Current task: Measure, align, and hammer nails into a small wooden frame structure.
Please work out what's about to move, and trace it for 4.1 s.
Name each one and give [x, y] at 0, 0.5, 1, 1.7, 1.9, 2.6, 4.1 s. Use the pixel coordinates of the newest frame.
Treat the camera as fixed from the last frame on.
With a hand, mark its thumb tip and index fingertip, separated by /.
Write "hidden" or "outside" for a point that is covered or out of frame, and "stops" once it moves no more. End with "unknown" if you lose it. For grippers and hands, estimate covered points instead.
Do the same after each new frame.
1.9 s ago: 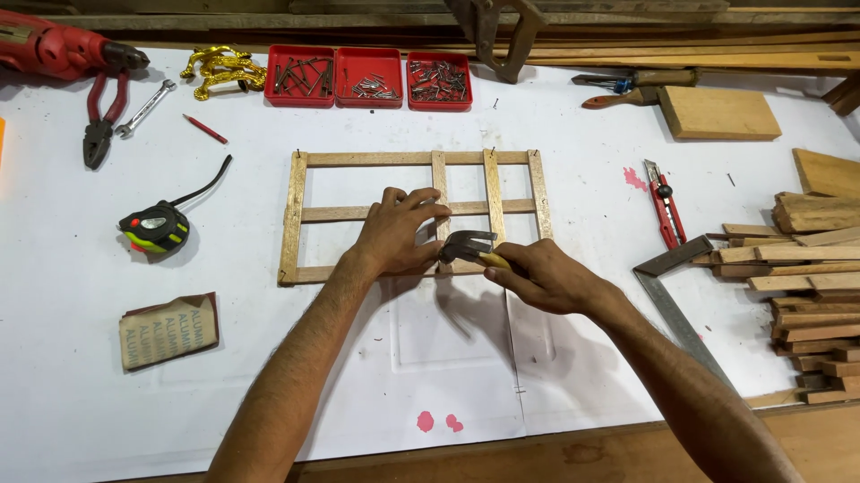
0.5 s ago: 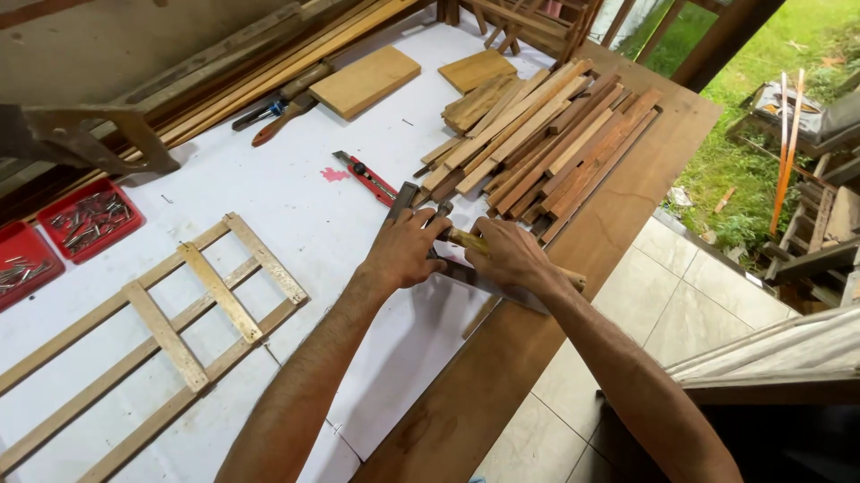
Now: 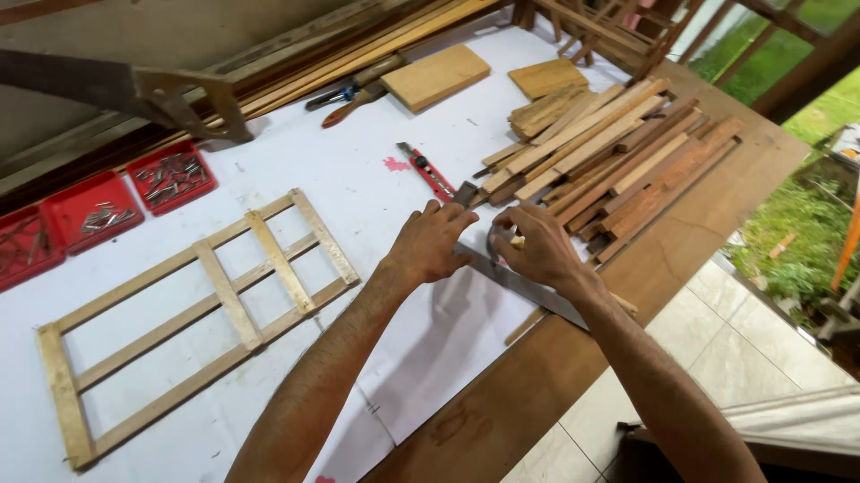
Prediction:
wooden lattice frame: [199, 311] [199, 311] [193, 309] [139, 364] [132, 375] [142, 369] [142, 369]
left hand: [472, 264]/[473, 218] [276, 322]/[257, 277] [195, 331]/[186, 311] [125, 383]/[127, 365] [119, 390]/[120, 374] [109, 344]/[97, 321] [174, 207]/[169, 208]
right hand: [496, 240]/[500, 225] [309, 280]/[313, 259] [318, 267]/[323, 228] [274, 306]/[277, 265] [271, 318]/[272, 276] [260, 281]/[264, 243] [205, 195]/[205, 178]

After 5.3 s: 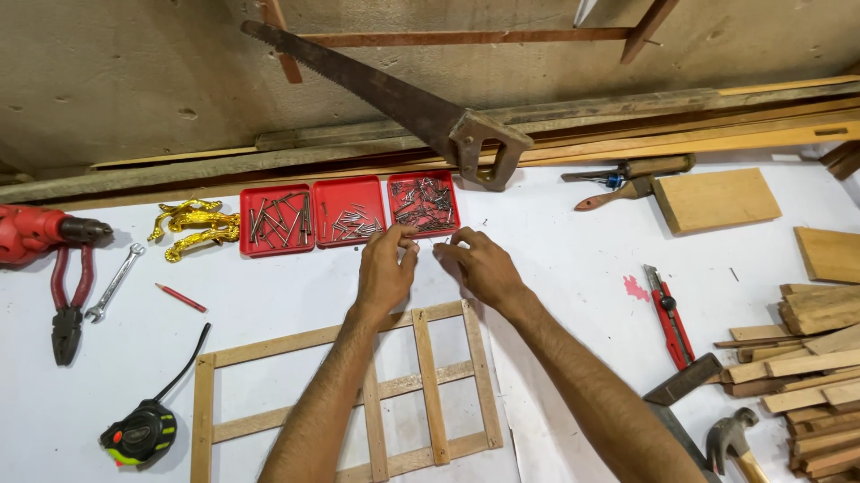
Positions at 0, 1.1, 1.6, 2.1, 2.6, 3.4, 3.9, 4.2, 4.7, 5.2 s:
claw hammer with wooden handle: [744, 459] [744, 459] [744, 459] [744, 459] [744, 459] [744, 459] [744, 459] [744, 459] [775, 462] [787, 470]
small nail: hidden hidden hidden [455, 244] [455, 216] [646, 433] outside outside [844, 443] outside
left hand: [416, 249]/[415, 233] [417, 254]/[415, 240] [419, 241]/[416, 228] [415, 238]/[411, 225] [418, 232]/[405, 226] [649, 439]/[636, 430] outside outside [842, 444]/[834, 435] outside
right hand: [445, 262]/[437, 249] [466, 233]/[466, 225] [468, 250]/[469, 243] [458, 247]/[462, 248] [458, 226]/[457, 209] [654, 433]/[639, 418] outside outside outside outside

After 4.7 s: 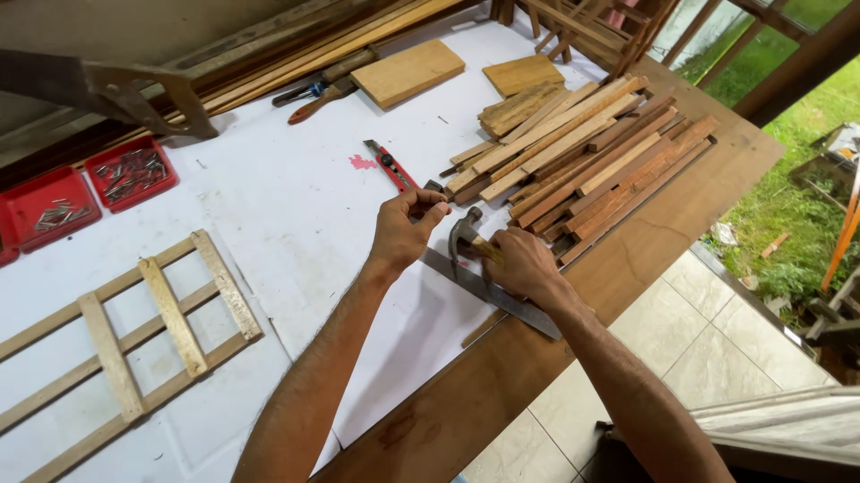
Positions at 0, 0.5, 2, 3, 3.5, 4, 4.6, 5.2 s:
claw hammer with wooden handle: [500, 258] [453, 254] [168, 309] [151, 303] [128, 321] [127, 322] [141, 312] [302, 272]
small nail: [449, 204] [319, 246] [67, 323] [71, 323] [74, 324] [76, 321] [74, 322] [79, 333]
left hand: [444, 205]/[445, 203] [314, 252]/[318, 246] [57, 325]/[58, 323] [65, 326]/[63, 325] [66, 326]/[62, 326] [69, 324]/[62, 325] [67, 325]/[64, 327] [65, 386]/[49, 377]
right hand: [488, 259]/[498, 255] [417, 246]/[431, 242] [106, 309]/[138, 321] [89, 305]/[123, 312] [69, 328]/[107, 326] [73, 324]/[106, 321] [91, 308]/[127, 304] [290, 276]/[304, 260]

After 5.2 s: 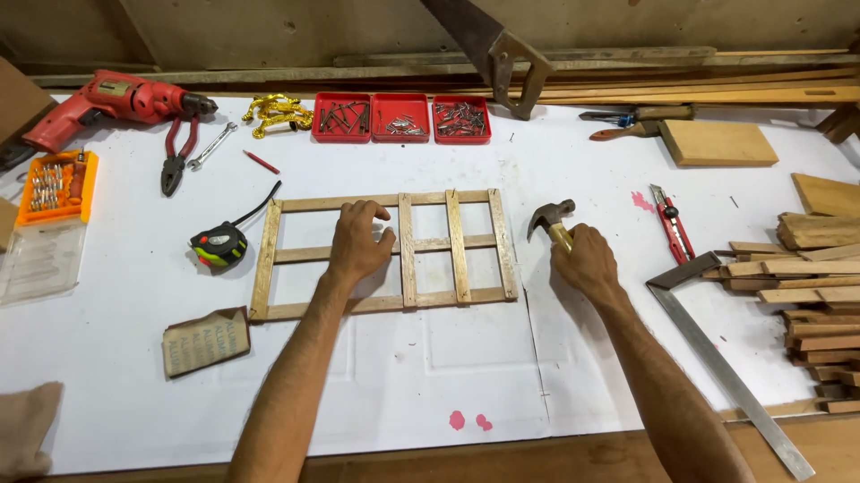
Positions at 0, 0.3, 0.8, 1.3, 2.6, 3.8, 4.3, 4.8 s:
left hand: [386, 231]/[383, 219] [399, 276]/[388, 234] [397, 288]/[389, 239] [400, 288]/[391, 239] [578, 239]/[583, 226] [771, 286]/[775, 281] [800, 290]/[796, 282] [728, 261]/[730, 250]
right hand: [556, 247]/[570, 241] [474, 255]/[483, 224] [419, 286]/[422, 239] [418, 286]/[412, 246] [650, 269]/[662, 236] [819, 315]/[841, 304] [843, 304]/[857, 301] [808, 230]/[784, 224]

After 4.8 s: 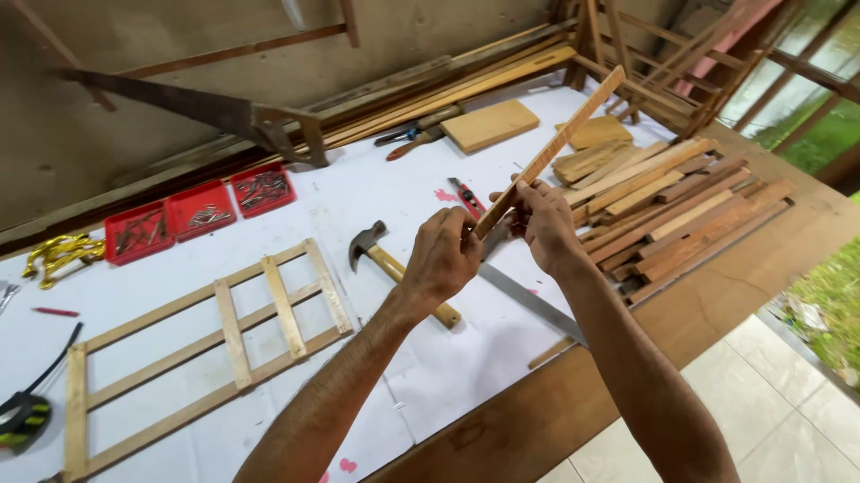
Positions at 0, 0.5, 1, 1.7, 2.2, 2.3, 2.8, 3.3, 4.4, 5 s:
claw hammer with wooden handle: [394, 268] [394, 268] [394, 268] [394, 268] [389, 287] [393, 287] [416, 275] [428, 273] stops
long light wooden strip: [543, 158] [340, 186] [248, 236] [336, 271] [347, 286] [347, 287] [344, 293] [351, 290] [351, 287] [351, 283]
left hand: [474, 234]/[471, 224] [327, 284]/[320, 277] [271, 310]/[250, 299] [324, 285]/[328, 276] [339, 271]/[323, 261] [345, 271]/[324, 264] [349, 281]/[322, 276] [344, 296]/[332, 255] [339, 289]/[328, 247] [313, 277]/[302, 245]
right hand: [525, 181]/[512, 183] [337, 210]/[335, 205] [256, 268]/[258, 249] [330, 299]/[340, 266] [362, 295]/[366, 255] [373, 293]/[378, 256] [395, 267]/[408, 253] [346, 303]/[350, 281] [345, 294]/[347, 265] [355, 284]/[361, 253]

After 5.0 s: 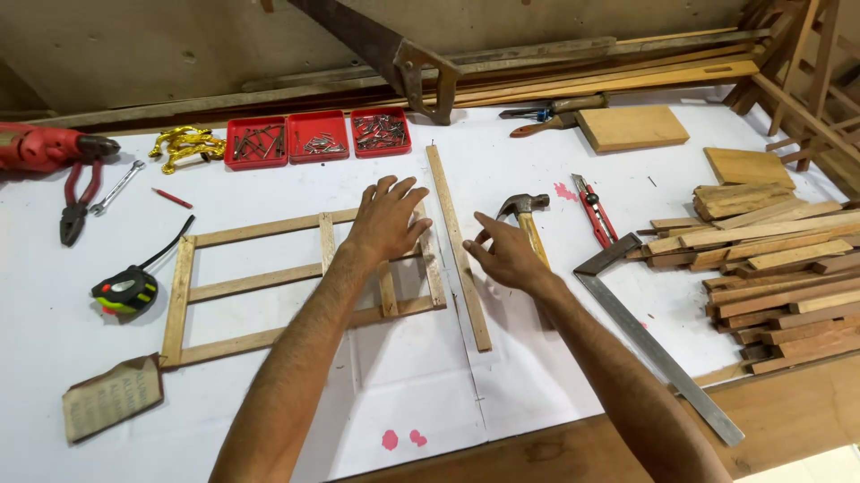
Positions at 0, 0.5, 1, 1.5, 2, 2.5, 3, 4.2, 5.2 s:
metal try square: [637, 334] [637, 334] [637, 334] [633, 313] [678, 299] [548, 256] [339, 290] [169, 192] [149, 264]
left hand: [426, 225]/[423, 190] [431, 231]/[427, 202] [521, 242]/[518, 219] [580, 266]/[573, 246] [600, 240]/[607, 198] [452, 191]/[454, 195] [255, 263]/[241, 241] [128, 283]/[98, 272] [168, 324]/[153, 309]
right hand: [465, 245]/[476, 216] [495, 253]/[503, 214] [574, 244]/[586, 220] [605, 312]/[612, 295] [622, 299]/[622, 279] [489, 249]/[494, 232] [306, 313]/[293, 299] [208, 232]/[209, 235] [234, 337]/[214, 318]

